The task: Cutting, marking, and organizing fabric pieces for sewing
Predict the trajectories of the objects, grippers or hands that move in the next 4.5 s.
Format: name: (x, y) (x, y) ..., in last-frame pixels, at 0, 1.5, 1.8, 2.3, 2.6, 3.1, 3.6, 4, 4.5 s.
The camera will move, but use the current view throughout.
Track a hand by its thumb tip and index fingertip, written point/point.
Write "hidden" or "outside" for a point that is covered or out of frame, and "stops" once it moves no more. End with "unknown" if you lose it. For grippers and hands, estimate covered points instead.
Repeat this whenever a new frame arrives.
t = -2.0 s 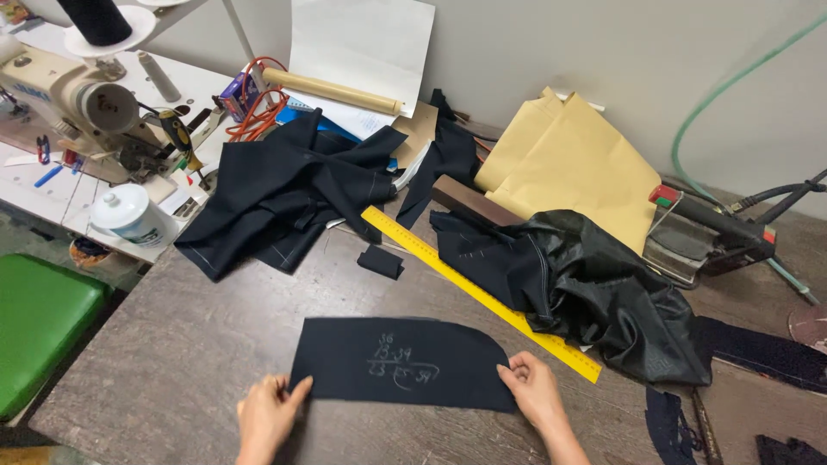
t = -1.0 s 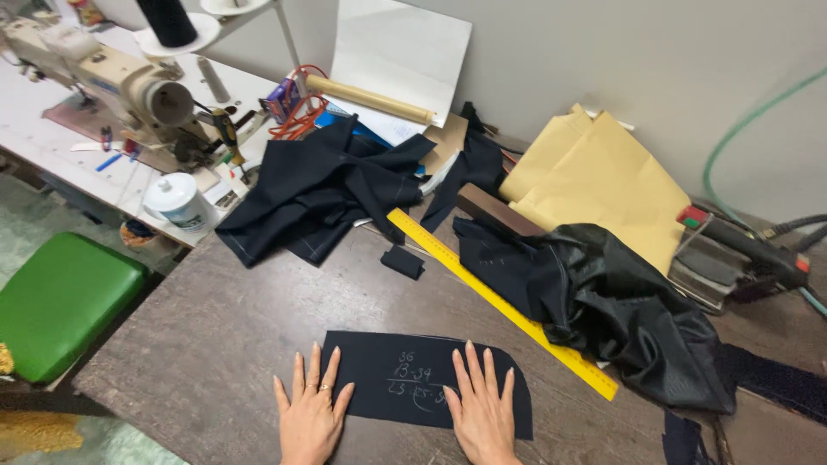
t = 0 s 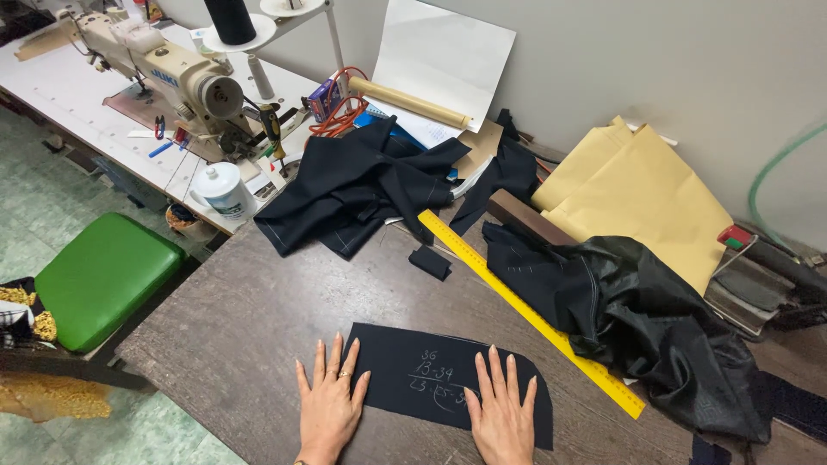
left hand: (369, 376)/(356, 341) (369, 378)/(357, 342) (369, 379)/(357, 342) (367, 381)/(355, 344) (367, 380)/(355, 343) (367, 381)/(354, 345) (367, 379)/(355, 343) (367, 380)/(352, 342) (355, 374)/(339, 351)
right hand: (464, 394)/(479, 354) (465, 394)/(480, 354) (466, 394)/(480, 355) (577, 394)/(568, 390) (570, 393)/(557, 391) (562, 396)/(551, 394) (553, 392)/(542, 400) (537, 397)/(542, 409) (539, 399)/(548, 414)

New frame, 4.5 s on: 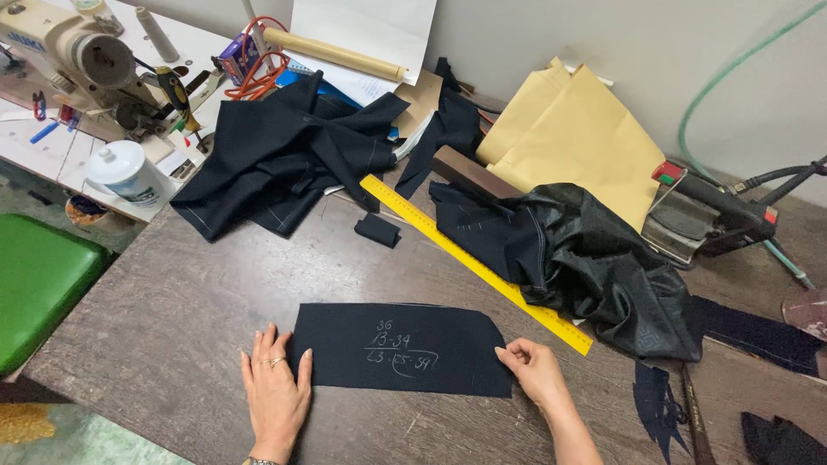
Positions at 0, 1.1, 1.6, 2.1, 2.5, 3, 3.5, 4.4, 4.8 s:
left hand: (309, 356)/(288, 334) (309, 355)/(289, 333) (309, 357)/(298, 329) (310, 355)/(300, 330) (310, 356)/(301, 330) (310, 355)/(302, 329) (311, 355)/(303, 329) (366, 351)/(355, 312) (375, 353)/(368, 312)
right hand: (496, 351)/(506, 363) (497, 356)/(510, 363) (493, 359)/(511, 367) (495, 367)/(513, 367) (505, 371)/(496, 366) (494, 358)/(520, 365) (494, 361)/(514, 366) (445, 352)/(452, 317) (552, 393)/(558, 370)

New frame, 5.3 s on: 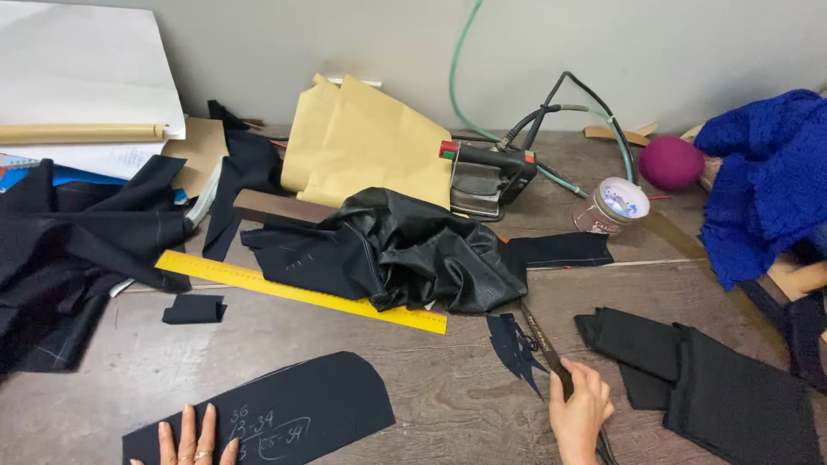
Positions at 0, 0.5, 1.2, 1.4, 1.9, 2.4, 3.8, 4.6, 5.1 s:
chalk-numbered dark fabric panel: (265, 424) (265, 424) (265, 424) (265, 424) (274, 432) (211, 426) (93, 421) (105, 396) (105, 396)
green-handled tailor's shears: (570, 385) (587, 378) stops
larger folded black fabric: (747, 403) (747, 403) (747, 403) (747, 403) (747, 403) (747, 403) (747, 403) (747, 403) (776, 403)
left hand: (234, 446)/(215, 408) (236, 444)/(214, 406) (241, 443)/(215, 408) (240, 446)/(212, 407) (156, 462)/outside (87, 459)/outside (172, 379)/(168, 382) (329, 422)/(331, 423) (321, 434)/(318, 446)
right hand: (554, 379)/(562, 361) (578, 373)/(586, 359) (497, 347)/(497, 332) (508, 348)/(505, 344) (374, 388)/(389, 369) (296, 387)/(311, 378) (467, 305)/(465, 301) (599, 361)/(640, 324) (682, 382)/(713, 363)

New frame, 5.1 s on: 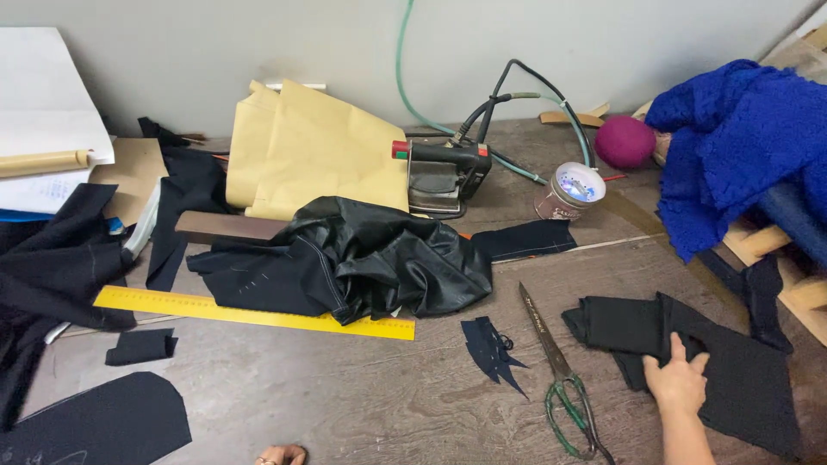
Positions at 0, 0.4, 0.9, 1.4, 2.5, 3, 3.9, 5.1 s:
larger folded black fabric: (728, 381) (761, 365) (359, 419) (263, 431) (177, 461) (205, 417) (204, 391) (275, 389)
smaller folded black fabric: (619, 331) (619, 331) (619, 331) (638, 327) (290, 463) (299, 449) (276, 451) outside
left hand: (302, 454)/outside (304, 454)/(306, 449) unknown
right hand: (650, 358)/(677, 335) (765, 380)/(781, 374) (446, 411)/(443, 375) (651, 318)/(663, 311) (346, 426)/(350, 395) (394, 436)/(379, 405) (388, 410)/(384, 397) outside/(331, 431)

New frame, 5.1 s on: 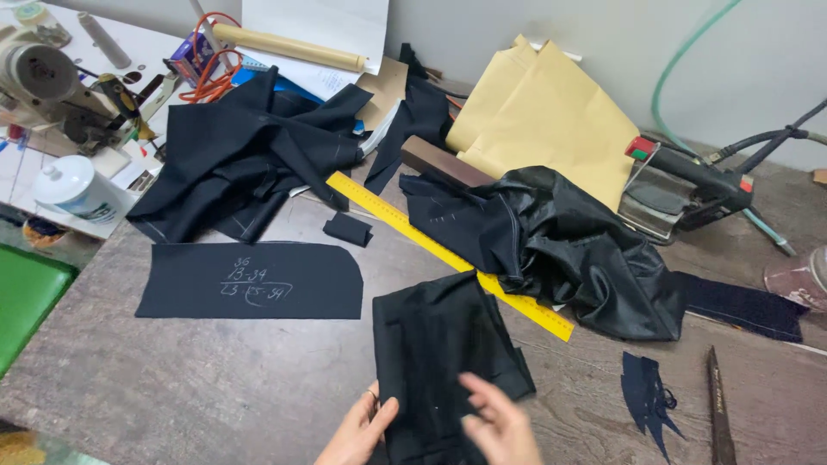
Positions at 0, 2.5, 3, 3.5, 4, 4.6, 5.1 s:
larger folded black fabric: (446, 316) (452, 353) (452, 353) (452, 353) (452, 353) (452, 353) (434, 360)
smaller folded black fabric: (433, 394) (329, 373) (330, 372) (331, 371) (330, 375) stops
dark garment with shiny black lining: (552, 245) (552, 245) (555, 237) (560, 242) (560, 242) (567, 239) (569, 240)
white tailor's chalk: hidden hidden (558, 299) (563, 301) (656, 444) stops
left hand: (393, 396)/(400, 376) (304, 400)/(296, 404) unknown
right hand: (467, 421)/(465, 377) (518, 318)/(520, 302) (577, 277)/(578, 272) (554, 307)/(569, 303) (575, 355)/(583, 356) (551, 276)/(557, 276) (461, 357)/(480, 333)

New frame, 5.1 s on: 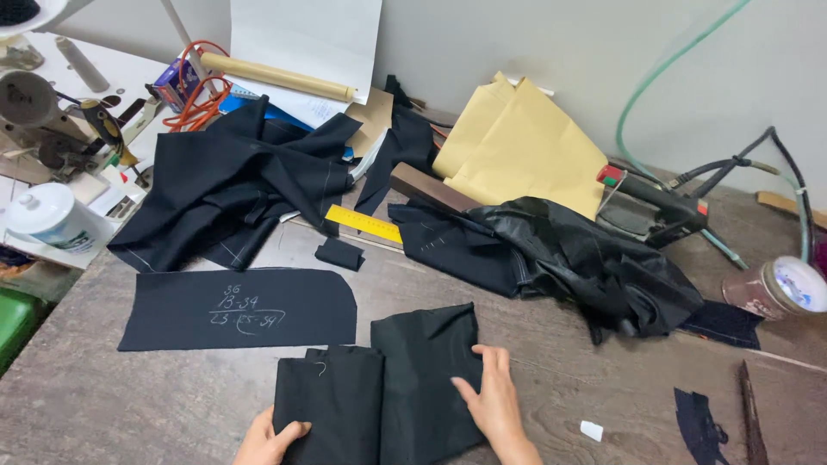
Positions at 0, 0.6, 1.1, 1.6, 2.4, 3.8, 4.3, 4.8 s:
chalk-numbered dark fabric panel: (242, 309) (242, 309) (242, 309) (244, 309) (293, 222) (316, 226) stops
larger folded black fabric: (429, 381) (453, 395) stops
smaller folded black fabric: (329, 408) (328, 424) (339, 434) (331, 397) stops
left hand: (307, 422)/(308, 415) (305, 421)/(304, 416) (317, 429)/(310, 429) (139, 323)/(113, 317) (187, 214)/(174, 201) (400, 409)/(390, 422) (352, 388)/(362, 385) (265, 385)/(266, 379)
right hand: (456, 377)/(473, 352) (598, 421)/(596, 415) (517, 396)/(512, 393) (340, 307)/(362, 299) (383, 228)/(410, 219) (404, 418)/(400, 395) (640, 425)/(642, 421) (586, 418)/(580, 430)

